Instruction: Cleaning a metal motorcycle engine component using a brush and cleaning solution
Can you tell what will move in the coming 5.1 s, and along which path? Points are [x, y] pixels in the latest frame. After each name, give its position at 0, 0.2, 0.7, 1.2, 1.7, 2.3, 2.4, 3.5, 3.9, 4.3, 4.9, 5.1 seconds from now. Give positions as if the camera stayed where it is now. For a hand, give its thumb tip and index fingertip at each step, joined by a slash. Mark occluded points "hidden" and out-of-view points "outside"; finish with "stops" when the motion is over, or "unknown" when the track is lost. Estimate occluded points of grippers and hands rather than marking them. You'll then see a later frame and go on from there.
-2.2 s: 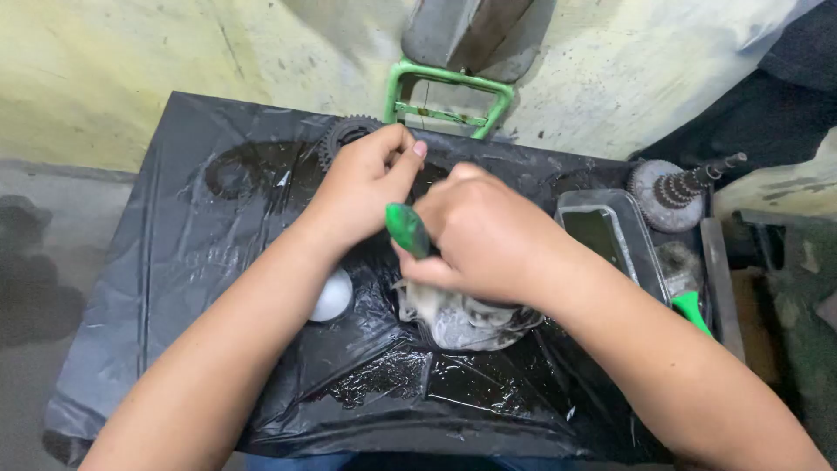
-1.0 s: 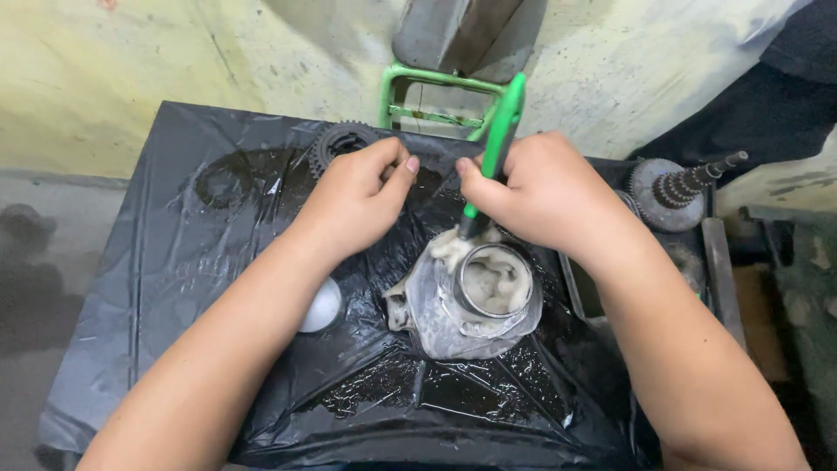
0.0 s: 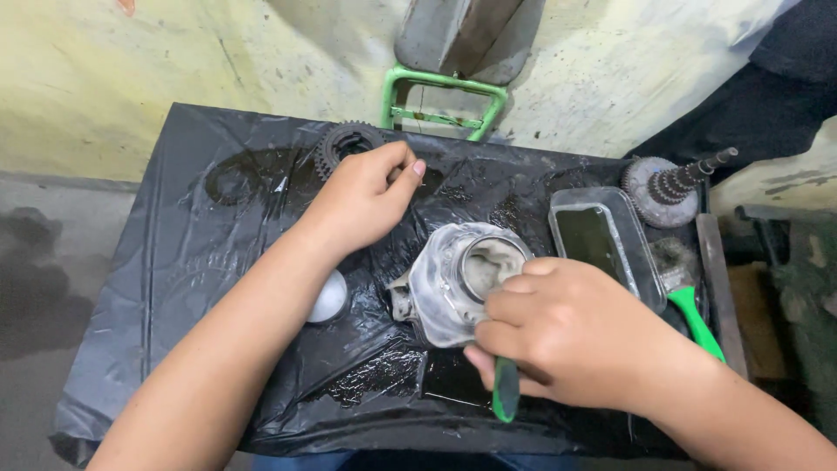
green-handled paintbrush with pale bristles: [505, 369] [559, 326] [555, 256] [556, 234] [526, 245] [496, 263] [520, 251] [510, 248] [522, 256] [529, 249] [504, 295] [545, 234]
left hand: [420, 168]/[402, 187] [422, 171]/[402, 190] [423, 185]/[410, 203] [425, 186]/[413, 203] [424, 189]/[417, 203] [422, 190]/[422, 205] [424, 191]/[423, 206] [432, 218]/[428, 231] [437, 211]/[438, 223] stops
right hand: [462, 352]/[509, 349] [520, 295]/[553, 310] [516, 245]/[545, 268] [550, 210]/[558, 212] [505, 247]/[529, 231] [474, 262]/[489, 260] [524, 228]/[511, 226] [487, 228]/[520, 236] [531, 238]/[515, 246] [514, 217]/[553, 243] [452, 274]/[516, 302] [576, 152]/[628, 222]

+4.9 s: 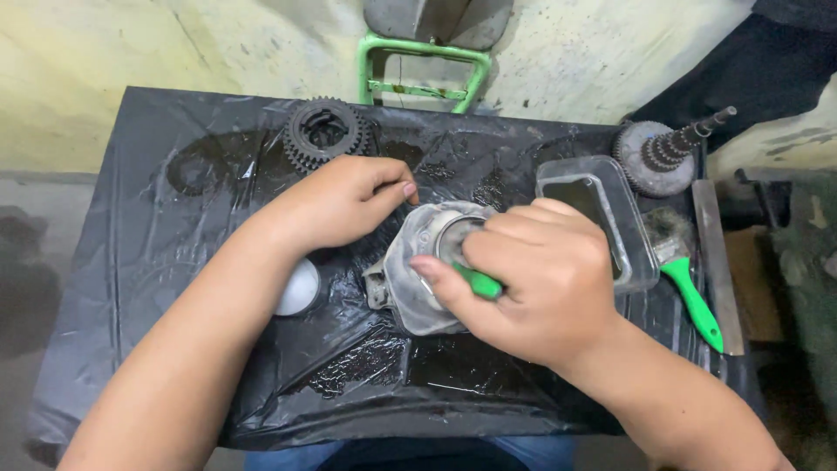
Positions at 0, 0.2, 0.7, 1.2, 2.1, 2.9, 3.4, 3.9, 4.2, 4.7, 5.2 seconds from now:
green-handled paintbrush with pale bristles: [476, 279] [522, 210] [511, 206] [514, 206] [511, 290] [509, 205] [534, 185] [577, 162] [659, 139] [580, 186] [583, 178]
right hand: [419, 259]/[491, 286] [553, 117]/[611, 194] [525, 111]/[581, 163] [521, 120]/[510, 188] [530, 334]/[528, 289] [536, 110]/[529, 171] [534, 129]/[526, 175] [589, 98]/[572, 144] [701, 54]/[668, 102] [579, 138]/[580, 173] [580, 127]/[572, 164]

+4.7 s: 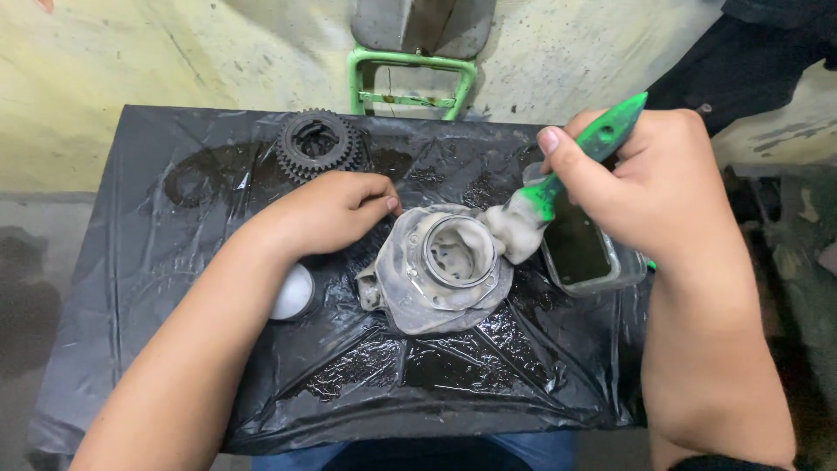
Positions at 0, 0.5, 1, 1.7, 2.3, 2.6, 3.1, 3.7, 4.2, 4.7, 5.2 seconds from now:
green-handled paintbrush with pale bristles: [558, 183] [561, 175] [606, 170] [446, 218] [423, 218] [493, 199] [555, 272] [530, 279] [573, 300] [599, 279] [479, 280]
right hand: [554, 137]/[558, 170] [555, 127]/[550, 162] [619, 102]/[595, 133] [392, 229]/[450, 238] [359, 219]/[441, 231] [465, 142]/[496, 194] [594, 304]/[597, 284] [574, 297]/[560, 287] [624, 316]/[604, 310] [626, 319]/[632, 289] [485, 318]/[479, 293]

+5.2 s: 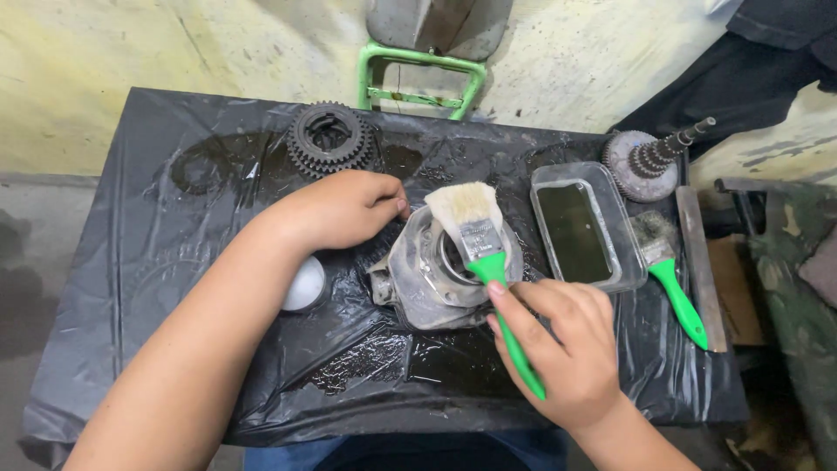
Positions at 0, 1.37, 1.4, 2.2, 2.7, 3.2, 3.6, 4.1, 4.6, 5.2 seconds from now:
green-handled paintbrush with pale bristles: [493, 277] [525, 368] [529, 372] [588, 205] [541, 196] [536, 186] [569, 173] [601, 190] [483, 302] [469, 360]
right hand: [497, 315]/[495, 290] [527, 414]/[532, 393] [530, 416]/[535, 397] [667, 179]/[620, 192] [576, 143]/[567, 181] [562, 136]/[550, 164] [598, 127]/[584, 154] [653, 149]/[627, 178] [449, 353]/[478, 341] [447, 444]/[454, 407]

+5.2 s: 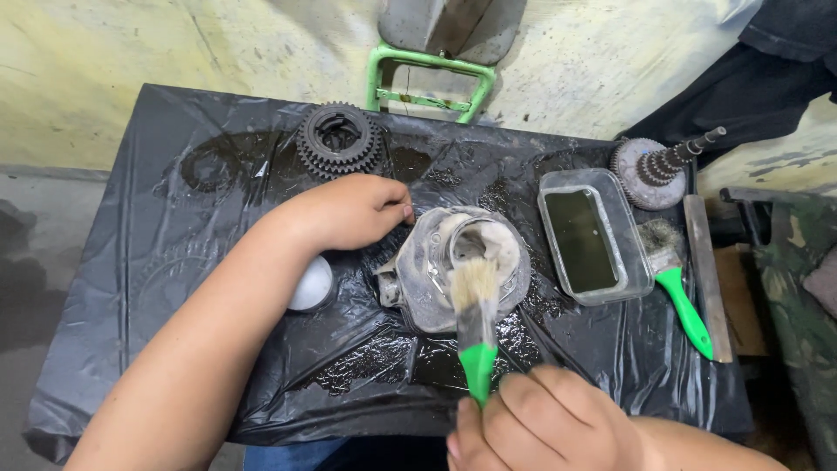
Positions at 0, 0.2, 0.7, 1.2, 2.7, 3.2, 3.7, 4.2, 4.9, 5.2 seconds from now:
green-handled paintbrush with pale bristles: [479, 364] [521, 391] [659, 304] [575, 325] [534, 358] [596, 321] [543, 364] [490, 390] [552, 367] [500, 390]
left hand: [410, 214]/[399, 224] [409, 210]/[403, 221] [414, 146]/[422, 152] [437, 155]/[431, 139] [426, 180]/[428, 174] stops
right hand: [455, 447]/[463, 410] [519, 440]/[554, 432] [688, 305]/[662, 292] [583, 320]/[582, 333] [562, 379]/[548, 356] [613, 313]/[618, 338] [562, 375]/[555, 377] [499, 435]/[493, 397] [550, 371]/[553, 364] [489, 403]/[494, 375]

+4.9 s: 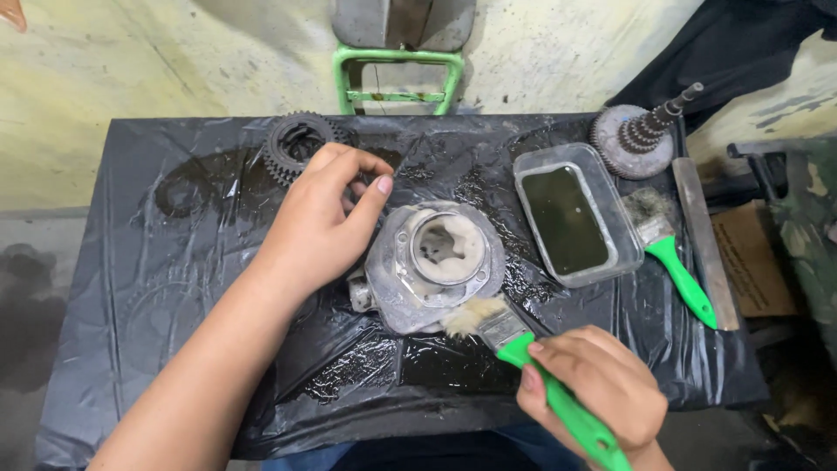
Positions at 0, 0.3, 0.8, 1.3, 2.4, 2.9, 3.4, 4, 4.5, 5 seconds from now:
green-handled paintbrush with pale bristles: [527, 358] [476, 387] [507, 373] [528, 365] [497, 369] [475, 380] [515, 353] [568, 278] [554, 230] [544, 202]
left hand: [382, 185]/[391, 178] [383, 185]/[388, 175] [385, 186]/[389, 179] [388, 191]/[391, 172] [390, 196]/[394, 191] stops
right hand: [525, 363]/[529, 355] [465, 401]/[469, 372] [517, 374]/[516, 378] [527, 361]/[524, 347] [481, 376]/[486, 340] [465, 388]/[451, 368] [491, 361]/[479, 341] [540, 252]/[525, 263] [517, 218]/[511, 244] [514, 180]/[498, 199]

